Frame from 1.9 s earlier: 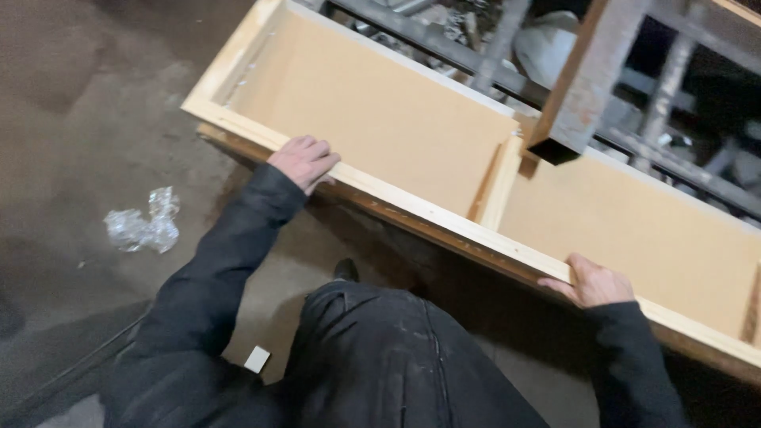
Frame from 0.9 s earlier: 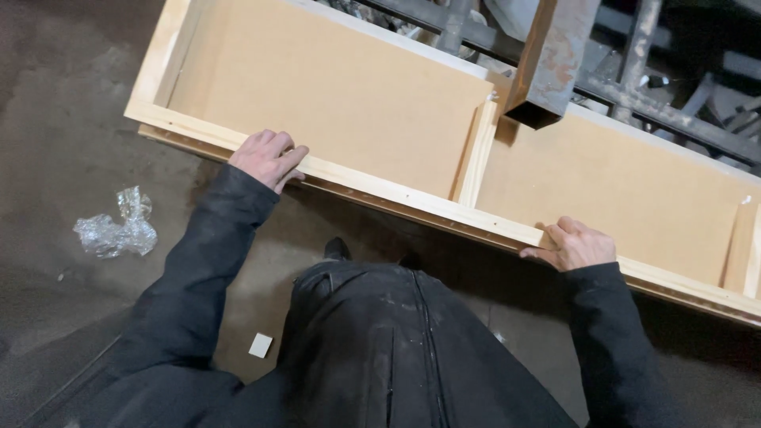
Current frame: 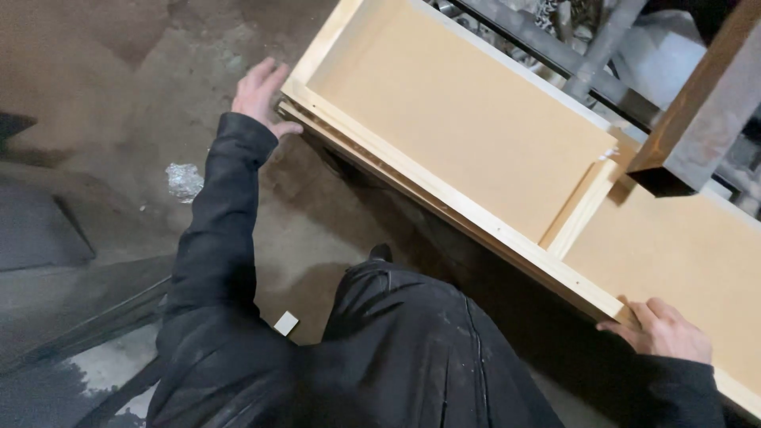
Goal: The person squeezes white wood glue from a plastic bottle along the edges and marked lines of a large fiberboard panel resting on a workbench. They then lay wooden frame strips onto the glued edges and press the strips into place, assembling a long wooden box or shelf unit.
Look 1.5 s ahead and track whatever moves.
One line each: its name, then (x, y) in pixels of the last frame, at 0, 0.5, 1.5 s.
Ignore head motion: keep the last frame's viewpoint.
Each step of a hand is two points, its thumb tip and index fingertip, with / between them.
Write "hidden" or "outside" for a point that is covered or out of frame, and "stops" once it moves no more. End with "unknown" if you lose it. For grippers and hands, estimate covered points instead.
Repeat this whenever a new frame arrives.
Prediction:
left hand: (300, 125)/(279, 64) (292, 121)/(286, 82) (295, 120)/(290, 88)
right hand: (600, 327)/(632, 311) (606, 322)/(637, 310) (616, 321)/(650, 312)

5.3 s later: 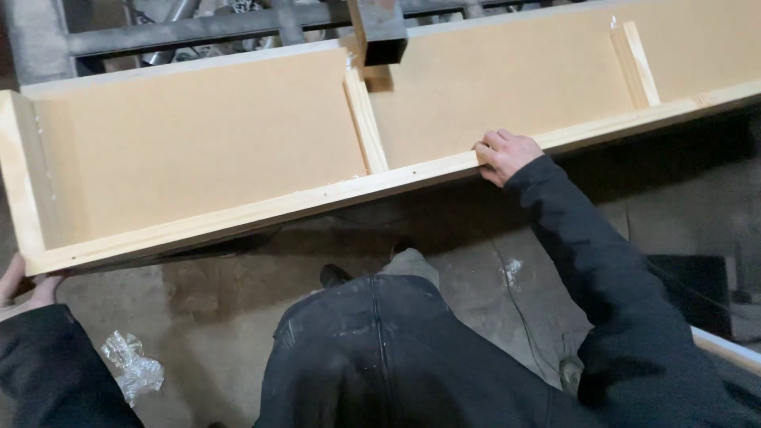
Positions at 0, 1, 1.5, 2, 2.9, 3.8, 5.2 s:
long wooden frame with cross struts: (452, 164) (462, 161) (471, 161) (486, 176) (356, 207) (407, 220) (405, 202)
left hand: (61, 275)/(29, 261) (81, 266)/(60, 251) (105, 247)/(74, 235) (173, 247)/(144, 228) (172, 261)/(140, 239) (177, 265)/(156, 251) (175, 261)/(156, 245)
right hand: (484, 169)/(480, 149) (498, 168)/(493, 147) (507, 169)/(507, 140) (235, 191)/(202, 167) (173, 150)/(150, 151) (163, 118)/(160, 118) (185, 102)/(174, 97)

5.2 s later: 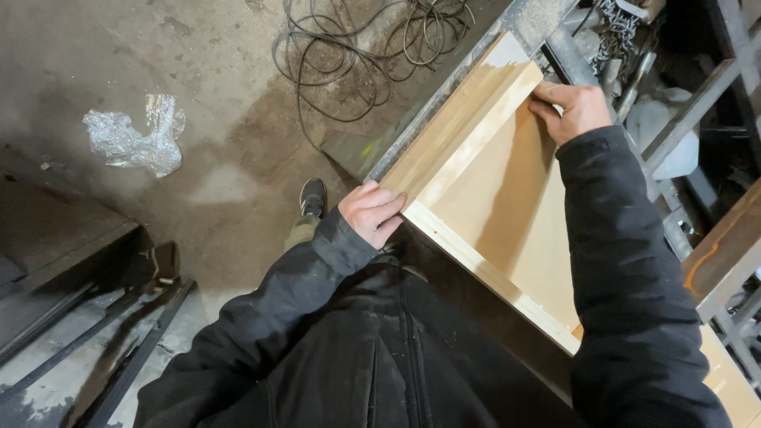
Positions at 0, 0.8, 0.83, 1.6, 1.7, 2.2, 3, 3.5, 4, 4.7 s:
long wooden frame with cross struts: (505, 285) (505, 281) (505, 281) (439, 156) (439, 152) (442, 160) (610, 327) (610, 327) (610, 327) (633, 340)
left hand: (398, 221)/(406, 198) (399, 221)/(405, 200) (398, 221)/(405, 199) (382, 171)/(386, 154) (381, 163)/(386, 145) (392, 152)/(395, 137) (346, 106)/(346, 78) (439, 238)/(445, 225) (577, 325)/(589, 325) (595, 318)/(613, 312)
right hand: (534, 105)/(532, 87) (525, 93)/(542, 66) (525, 92)/(542, 65) (522, 8)/outside outside (528, 8)/outside (470, 328)/(479, 315) (483, 367)/(489, 358) (497, 370)/(500, 363) (596, 341)/(611, 342)

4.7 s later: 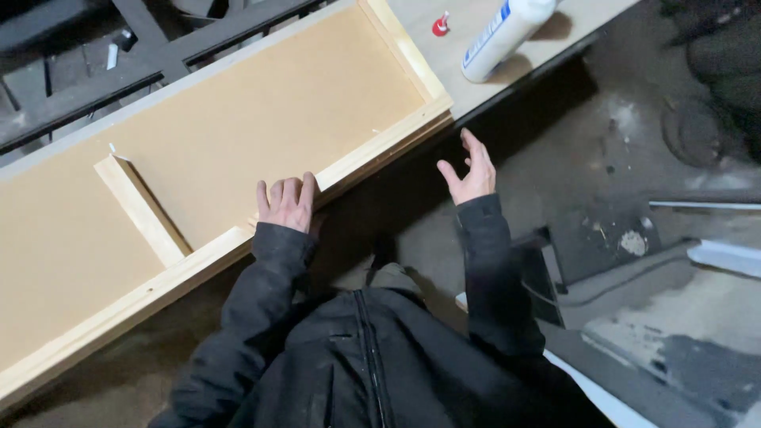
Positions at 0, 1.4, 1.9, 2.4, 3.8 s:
long wooden frame with cross struts: (107, 315) (161, 261) (164, 260) (164, 258) (117, 291)
left hand: (310, 206)/(305, 172) (305, 195)/(305, 167) (308, 194)/(309, 166) (309, 197)/(310, 166) (315, 188)/(314, 161)
right hand: (442, 163)/(463, 131) (456, 123)/(451, 98) (464, 122)/(458, 99) (463, 122)/(459, 101) (451, 97)/(458, 88)

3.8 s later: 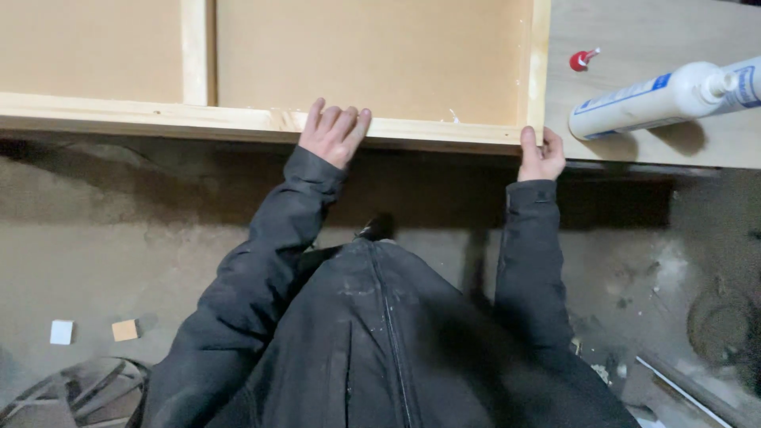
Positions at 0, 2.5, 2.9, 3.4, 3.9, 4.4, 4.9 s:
long wooden frame with cross struts: (119, 113) (120, 105) (107, 144) (107, 144) (109, 174) (154, 179) (165, 180)
left hand: (352, 134)/(365, 107) (64, 111)/(38, 89) (118, 175)/(91, 152) outside outside outside outside

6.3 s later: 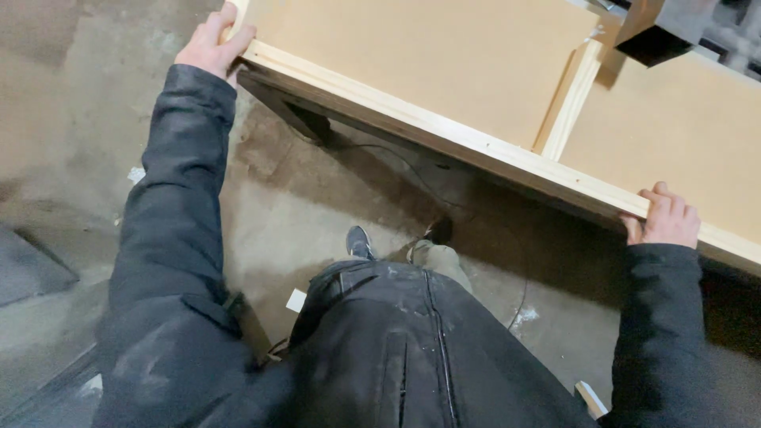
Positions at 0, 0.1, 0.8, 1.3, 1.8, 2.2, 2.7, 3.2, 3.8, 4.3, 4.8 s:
long wooden frame with cross struts: (606, 194) (606, 193) (605, 198) (611, 197) (612, 199) (641, 200) (641, 239) (605, 179) (593, 205) (605, 204) (626, 200)
left hand: (238, 59)/(249, 32) (240, 65)/(249, 39) (238, 69)/(246, 45) (256, 64)/(266, 30) (262, 78)/(257, 21) (293, 84)/(261, 22) (308, 112)/(272, 58) (304, 122)/(278, 78) (314, 129)/(298, 87) (313, 130)/(299, 86) (318, 135)/(307, 93)
right hand: (624, 215)/(649, 201) (624, 216)/(648, 201) (621, 224)/(643, 200) (638, 223)/(661, 210) (636, 223)/(660, 205) (652, 221)/(689, 194) (367, 137)/(373, 84) (338, 129)/(337, 97) (351, 142)/(352, 106) (360, 148)/(358, 109) (363, 151)/(361, 116)

